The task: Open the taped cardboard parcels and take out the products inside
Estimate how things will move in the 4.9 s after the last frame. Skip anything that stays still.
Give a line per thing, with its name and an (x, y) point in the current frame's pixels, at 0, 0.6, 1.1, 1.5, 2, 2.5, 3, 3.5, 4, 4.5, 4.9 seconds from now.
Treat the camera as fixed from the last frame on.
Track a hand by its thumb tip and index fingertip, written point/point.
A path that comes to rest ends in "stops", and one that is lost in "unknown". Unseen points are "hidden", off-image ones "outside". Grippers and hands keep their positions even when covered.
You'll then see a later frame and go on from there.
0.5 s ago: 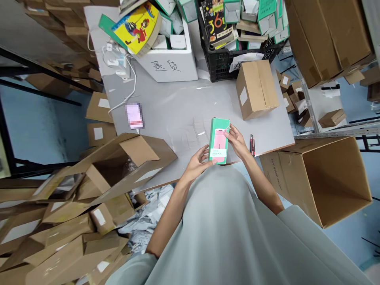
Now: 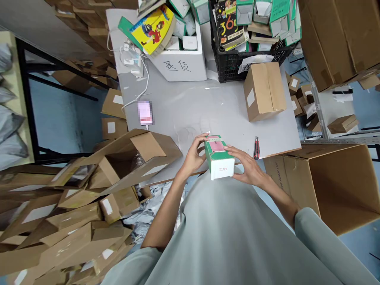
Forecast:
green and pink product box: (218, 156) (234, 138) (244, 126) (241, 114) (231, 97) (222, 73) (215, 24) outside outside stops
left hand: (215, 154)/(209, 142) (221, 153)/(223, 144) (237, 142)/(230, 127) (236, 128)/(227, 118) (226, 110)/(218, 106) (219, 87)/(213, 85) (210, 40)/(208, 38) (205, 19)/(205, 22) (224, 99)/(223, 104) (198, 149)/(198, 148) (85, 206)/(100, 194)
right hand: (228, 174)/(224, 155) (247, 133)/(244, 126) (244, 137)/(239, 124) (245, 132)/(238, 117) (235, 116)/(231, 106) (228, 90)/(225, 84) (219, 42)/(223, 44) (213, 24)/(217, 24) (253, 98)/(254, 98) (220, 136)/(219, 132) (173, 156)/(175, 150)

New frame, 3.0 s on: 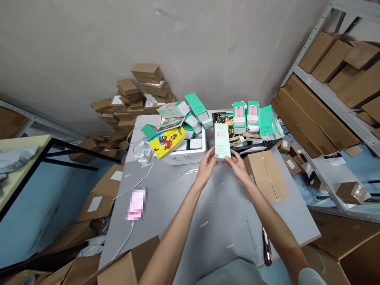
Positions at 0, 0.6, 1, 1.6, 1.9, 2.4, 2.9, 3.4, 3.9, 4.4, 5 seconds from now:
green and pink product box: (222, 141) (218, 122) (222, 123) stops
open cardboard box with bubble wrap: (131, 268) (131, 268) (131, 268) (131, 268) (131, 268) outside outside stops
taped cardboard parcel: (267, 176) (267, 176) (267, 176) (267, 176) (267, 176) (267, 176) (267, 176) (267, 176) (267, 176) (269, 178) (237, 210)
left hand: (218, 154)/(216, 146) (214, 132)/(213, 132) (230, 193)/(228, 191) outside/(199, 273) outside outside unknown
right hand: (225, 156)/(228, 149) (220, 139)/(223, 134) (260, 195)/(260, 187) (228, 254)/(226, 239) outside/(167, 280) outside unknown

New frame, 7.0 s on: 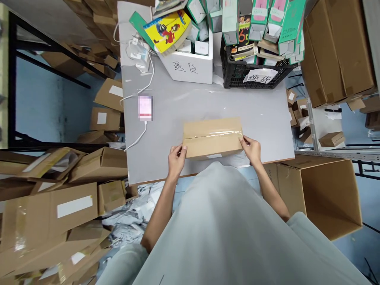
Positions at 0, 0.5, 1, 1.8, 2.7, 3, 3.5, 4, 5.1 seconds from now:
taped cardboard parcel: (213, 138) (215, 140) (214, 136) (216, 136) (217, 146) (218, 146) (236, 140) (224, 142) (213, 147)
red and black utility knife: (254, 154) (254, 154) (254, 154) (254, 154) (254, 154) (254, 154) (254, 154) hidden (218, 141)
left hand: (185, 147)/(186, 144) (184, 148)/(189, 146) (197, 157)/(196, 155) (202, 157)/(196, 149) (195, 151)/(191, 147) (196, 151)/(193, 146) (214, 150)/(213, 144) (198, 145)/(198, 141) (200, 153)/(198, 140)
right hand: (241, 138)/(240, 136) (246, 143)/(240, 144) (236, 149)/(234, 147) (235, 154)/(236, 144) (242, 145)/(241, 141) (245, 143)/(243, 140) (264, 139)/(263, 148) (250, 143)/(245, 144) (221, 146)/(222, 139)

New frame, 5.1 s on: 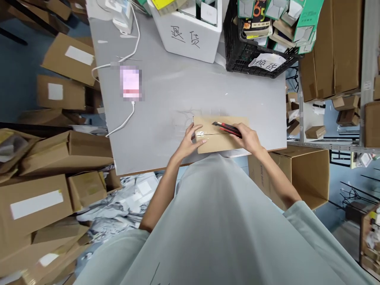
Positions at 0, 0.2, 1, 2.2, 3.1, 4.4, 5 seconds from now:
taped cardboard parcel: (220, 135) (220, 135) (220, 136) (219, 134) (220, 133) (223, 133) (233, 132)
red and black utility knife: (228, 128) (210, 133) (203, 134) (272, 128) (255, 133) (269, 135) (257, 141)
left hand: (206, 141)/(202, 126) (206, 142)/(203, 127) (208, 142)/(204, 129) (205, 140)/(197, 127) (225, 136)/(227, 119) (228, 136)/(232, 117) (239, 133)/(249, 111)
right hand: (231, 134)/(231, 127) (224, 135)/(217, 133) (219, 138)/(210, 137) (274, 133)/(271, 130) (251, 137)/(247, 133) (265, 139)/(263, 137) (252, 137)/(249, 140)

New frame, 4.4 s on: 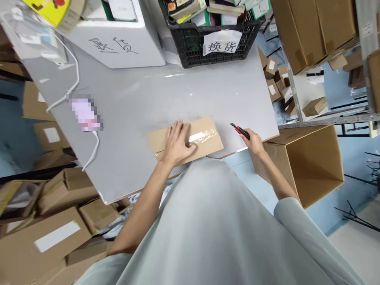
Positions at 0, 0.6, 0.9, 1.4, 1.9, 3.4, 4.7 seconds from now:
taped cardboard parcel: (185, 142) (191, 141) (204, 130) (181, 146) (175, 148) (177, 150) (175, 153)
red and black utility knife: (240, 131) (229, 141) (240, 132) (217, 148) (174, 164) (161, 171) (210, 147)
left hand: (193, 144)/(191, 121) (201, 139)/(205, 111) (183, 142)/(169, 109) (159, 158)/(149, 134) (144, 151)/(148, 139) (153, 154)/(151, 143) (154, 148)/(137, 138)
right hand: (241, 135)/(241, 132) (229, 136)/(229, 138) (238, 133)/(238, 129) (215, 152)/(218, 143) (174, 173)/(172, 157) (174, 192)/(168, 169) (210, 153)/(212, 150)

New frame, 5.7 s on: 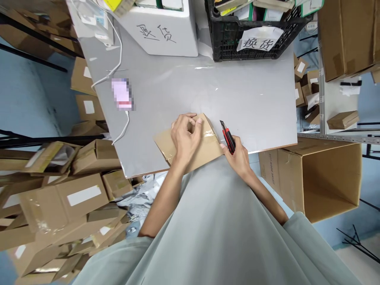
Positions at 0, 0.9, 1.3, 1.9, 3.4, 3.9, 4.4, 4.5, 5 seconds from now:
red and black utility knife: (228, 137) (221, 144) (218, 142) (219, 145) (220, 150) (227, 148) (222, 149) (220, 147) (226, 152)
left hand: (200, 119)/(197, 124) (211, 131)/(206, 113) (206, 130)/(204, 115) (207, 129)/(208, 117) (211, 132)/(209, 117) unknown
right hand: (222, 144)/(227, 138) (224, 152)/(224, 140) (221, 154)/(223, 140) (229, 162)/(223, 148) (228, 168)/(223, 149) (232, 164)/(229, 146) (228, 167)/(223, 147) (228, 168)/(221, 147) (231, 171)/(228, 151)

